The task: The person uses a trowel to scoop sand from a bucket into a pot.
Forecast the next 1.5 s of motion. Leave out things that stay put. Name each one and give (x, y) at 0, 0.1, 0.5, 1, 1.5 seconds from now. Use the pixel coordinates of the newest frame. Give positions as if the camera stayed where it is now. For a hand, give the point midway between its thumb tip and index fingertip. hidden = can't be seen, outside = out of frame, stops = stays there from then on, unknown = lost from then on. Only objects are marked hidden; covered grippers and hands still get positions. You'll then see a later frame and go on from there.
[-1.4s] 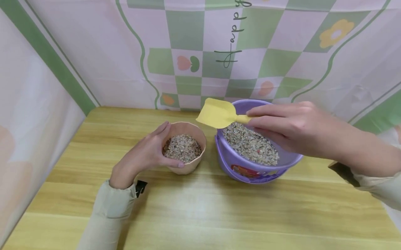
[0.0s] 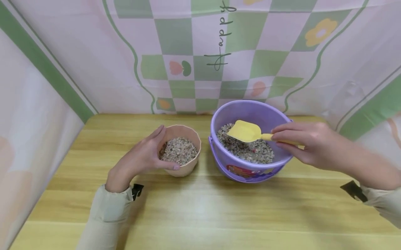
yellow plastic trowel: (258, 135) (257, 137) (257, 143) (256, 146) (256, 148)

